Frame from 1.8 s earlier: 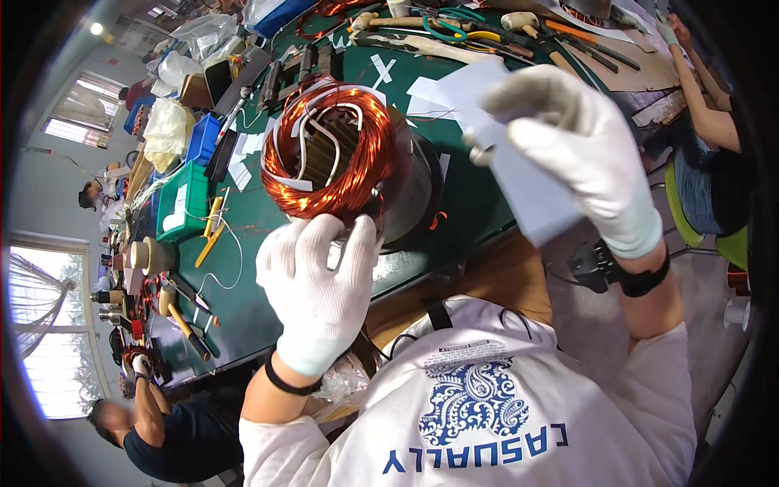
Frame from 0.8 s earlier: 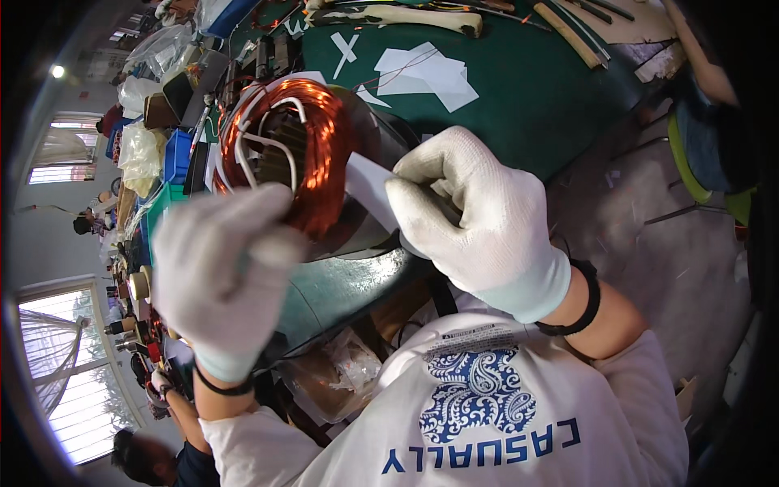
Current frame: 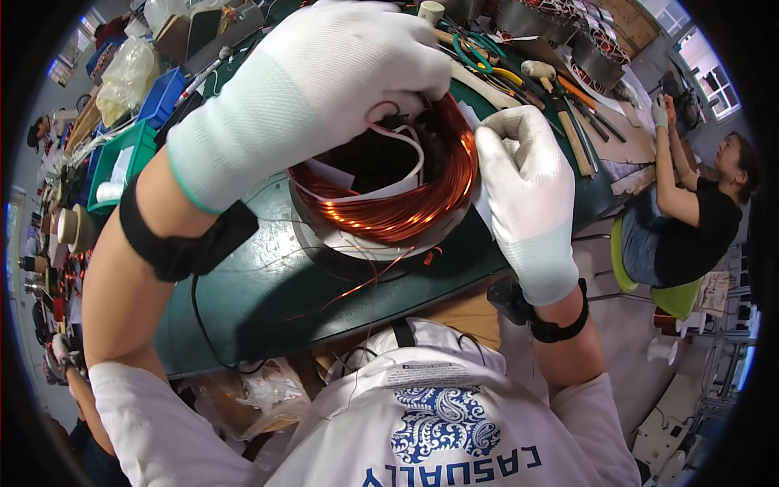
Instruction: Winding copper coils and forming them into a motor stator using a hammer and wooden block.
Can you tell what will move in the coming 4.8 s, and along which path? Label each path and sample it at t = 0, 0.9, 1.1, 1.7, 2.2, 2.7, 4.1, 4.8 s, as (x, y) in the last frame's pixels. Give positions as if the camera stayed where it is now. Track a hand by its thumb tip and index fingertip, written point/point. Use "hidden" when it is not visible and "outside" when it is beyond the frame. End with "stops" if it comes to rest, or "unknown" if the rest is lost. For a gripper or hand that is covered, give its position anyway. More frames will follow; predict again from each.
motor stator with copper coils: (383, 177) (404, 165) (391, 170) (413, 175) (395, 176) (399, 170) (376, 170) (384, 172)
white insulation paper sheet: (480, 183) (488, 131) (474, 120) (504, 164) (508, 145) (500, 132) (471, 120) (478, 126)
left hand: (412, 102)/(426, 82) (381, 146)/(373, 135) (390, 117)/(374, 107) (401, 57)/(400, 70) (382, 45)/(378, 80) (391, 39)/(397, 76) (417, 59)/(399, 75) (417, 68)/(411, 74)
right hand: (481, 129)/(485, 132) (497, 133)/(496, 131) (487, 118)/(490, 118) (480, 101)/(491, 106) (451, 76)/(477, 89) (430, 69)/(460, 71) (434, 76)/(465, 89) (441, 74)/(455, 96)

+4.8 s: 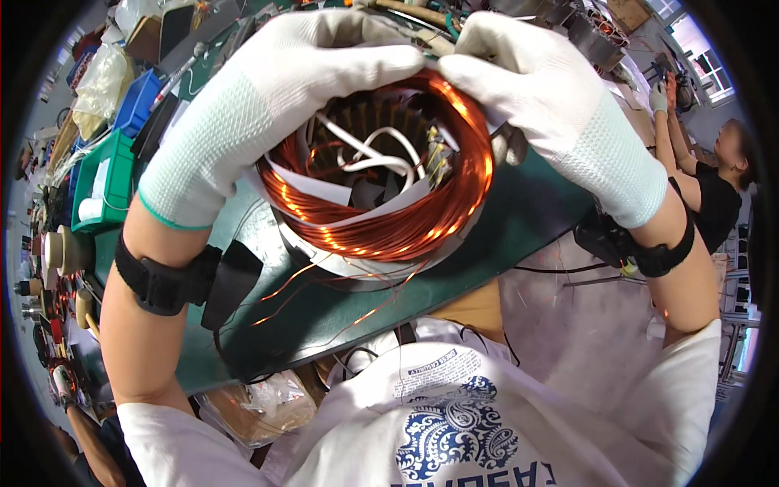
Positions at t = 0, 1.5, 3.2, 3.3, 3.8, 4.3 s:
motor stator with copper coils: (377, 170) (342, 168) (384, 161) (383, 162) (393, 165) (422, 157)
white insulation paper sheet: (493, 119) (475, 101) stops
white insulation paper sheet: hidden (456, 99) (466, 295) (456, 282) (447, 236) (458, 255)
left hand: (415, 49)/(406, 57) (308, 53)/(313, 60) (368, 290)/(420, 274) (352, 328)/(391, 311) (362, 214)/(398, 165) (363, 25)/(369, 14)
right hand: (446, 57)/(460, 83) (454, 110)/(458, 86) (491, 291)/(474, 282) (480, 292)/(467, 278) (461, 230)/(477, 220) (465, 159)/(479, 158)

